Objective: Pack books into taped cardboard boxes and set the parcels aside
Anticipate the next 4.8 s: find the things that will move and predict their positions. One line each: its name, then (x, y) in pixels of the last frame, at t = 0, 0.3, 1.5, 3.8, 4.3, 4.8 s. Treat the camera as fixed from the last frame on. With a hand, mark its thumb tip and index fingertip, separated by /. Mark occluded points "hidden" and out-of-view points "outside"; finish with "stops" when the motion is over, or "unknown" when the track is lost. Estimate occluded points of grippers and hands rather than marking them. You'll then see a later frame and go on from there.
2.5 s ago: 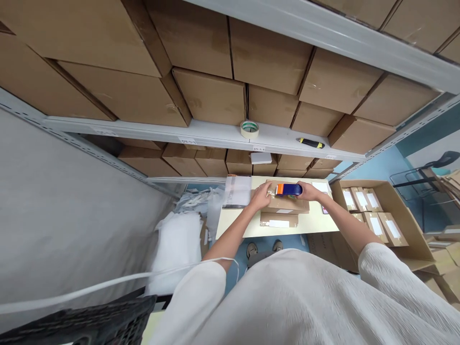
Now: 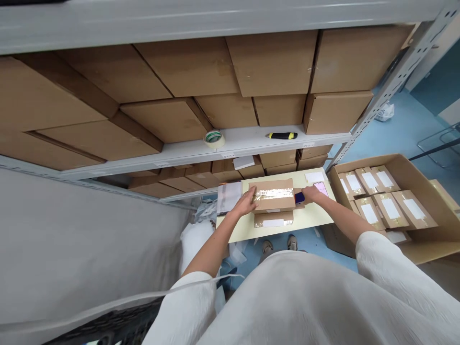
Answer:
small brown cardboard box: (273, 196) (272, 197) (272, 197) (266, 190) stops
left hand: (256, 204)/(255, 185) (256, 204)/(254, 185) (257, 190)/(249, 181) (239, 190)/(237, 187) (252, 193)/(257, 186) (252, 200)/(254, 199)

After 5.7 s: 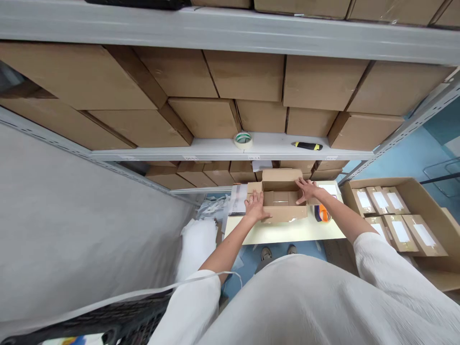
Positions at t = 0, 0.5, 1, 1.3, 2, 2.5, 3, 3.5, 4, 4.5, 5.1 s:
book wrapped in white foam: (239, 198) (239, 198) (242, 199) (243, 199) (244, 198) (232, 197) (276, 180) (289, 187) (286, 193) (281, 192) (281, 192)
left hand: (271, 216)/(263, 191) (265, 205)/(258, 192) unknown
right hand: (296, 205)/(294, 180) (296, 209)/(294, 182) (298, 208)/(295, 182) (298, 209)/(295, 183) (297, 209)/(295, 182) (298, 209)/(295, 181) (297, 209)/(295, 181) (300, 207)/(302, 183) (297, 205)/(300, 182) (312, 180)/(312, 178) (300, 185)/(302, 177)

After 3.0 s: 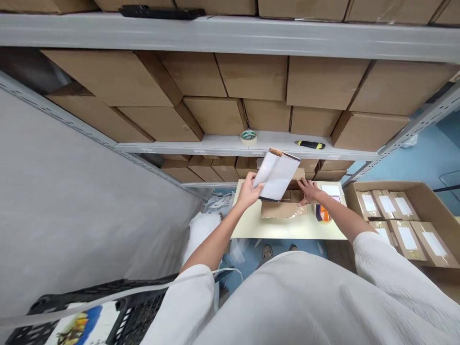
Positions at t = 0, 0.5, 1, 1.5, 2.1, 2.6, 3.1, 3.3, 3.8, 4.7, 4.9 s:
orange and blue tape dispenser: (323, 213) (323, 213) (323, 213) (323, 213) (323, 213) (323, 213) (322, 206) (321, 207) (321, 204) (293, 188) (293, 188)
book wrapped in white foam: (276, 175) (290, 184) (287, 190) (281, 188) (281, 188) hidden hidden hidden hidden hidden hidden
left hand: (262, 184)/(258, 177) (277, 186)/(279, 181) (278, 191)/(278, 184) (263, 183)/(263, 177) (268, 191)/(266, 182) (277, 200)/(278, 189) (278, 203)/(278, 190) (278, 203)/(278, 190) (279, 203)/(278, 190) (271, 193)/(275, 188) (269, 188)/(273, 184)
right hand: (298, 206)/(297, 179) (300, 205)/(304, 182) (298, 203)/(302, 180) (313, 178)/(313, 177) (301, 183)/(304, 175) (299, 192)/(299, 188) (318, 211)/(320, 211) (316, 212)/(319, 213) (324, 207)/(324, 207) (301, 184)/(300, 186) (301, 185)/(299, 187)

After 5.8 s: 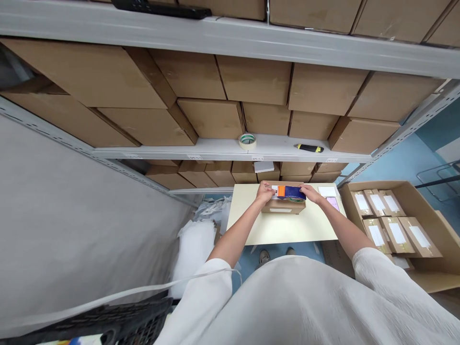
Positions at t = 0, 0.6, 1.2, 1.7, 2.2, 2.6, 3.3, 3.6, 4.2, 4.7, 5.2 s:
orange and blue tape dispenser: (291, 193) (288, 185) (286, 188) (284, 188) (284, 190) (294, 188) (325, 189) (324, 191) (310, 194) (310, 196) (317, 189)
left hand: (277, 193)/(269, 185) (260, 186)/(250, 180) (254, 190)/(246, 188) (261, 192)/(256, 192) (270, 198)/(271, 184) (271, 201)/(271, 185) stops
right hand: (299, 189)/(298, 193) (299, 181)/(298, 184) (294, 183)/(294, 186) (294, 183)/(293, 186) (290, 192)/(287, 184) (298, 196)/(293, 183) (329, 196)/(322, 184) (326, 198)/(321, 187) (312, 199)/(308, 190) (311, 202)/(311, 196) (325, 189)/(319, 183)

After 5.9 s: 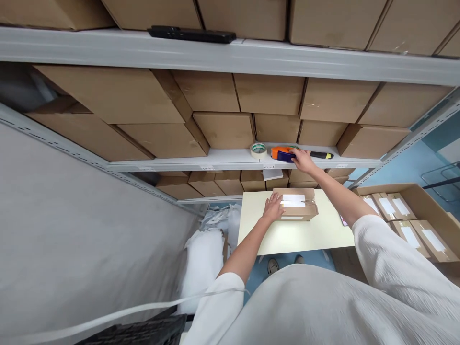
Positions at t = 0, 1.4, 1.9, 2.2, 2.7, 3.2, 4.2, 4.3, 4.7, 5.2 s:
white shipping label: (340, 192) (340, 192) (340, 192) (340, 192) (340, 190) (343, 190) (333, 186) (333, 186) (330, 185) (320, 188)
left hand: (284, 210)/(284, 196) (331, 212)/(334, 209) (331, 215)/(333, 212) (332, 214)/(335, 211) (338, 201)/(339, 198) (340, 196)/(338, 192) (323, 189)/(326, 186) stops
right hand: (293, 159)/(287, 150) (345, 203)/(344, 200) (340, 202)/(338, 198) (341, 198)/(340, 196) (347, 193)/(343, 188) (342, 192)/(338, 188) (351, 195)/(345, 192) (351, 195)/(345, 192) (352, 196)/(347, 193) (329, 198)/(327, 191)

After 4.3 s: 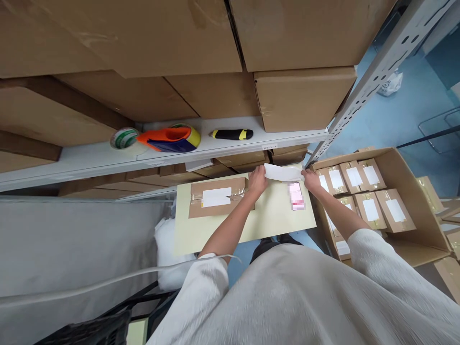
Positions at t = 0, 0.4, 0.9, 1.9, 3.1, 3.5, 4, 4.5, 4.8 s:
small brown cardboard box: (218, 197) (218, 197) (218, 197) (218, 197) (220, 202) (220, 203) (223, 201) (230, 207) (264, 214)
white shipping label: (277, 172) (266, 176) (250, 183) (211, 200) (214, 202) (212, 203) (215, 202) (225, 206) (263, 216)
right hand: (306, 178)/(301, 174) (307, 179)/(303, 175) (270, 190)/(269, 180) (222, 198)/(227, 191) (229, 198)/(230, 189) (219, 212)/(223, 196) (239, 207)/(248, 192) (249, 216)/(259, 199) (284, 231)/(295, 214)

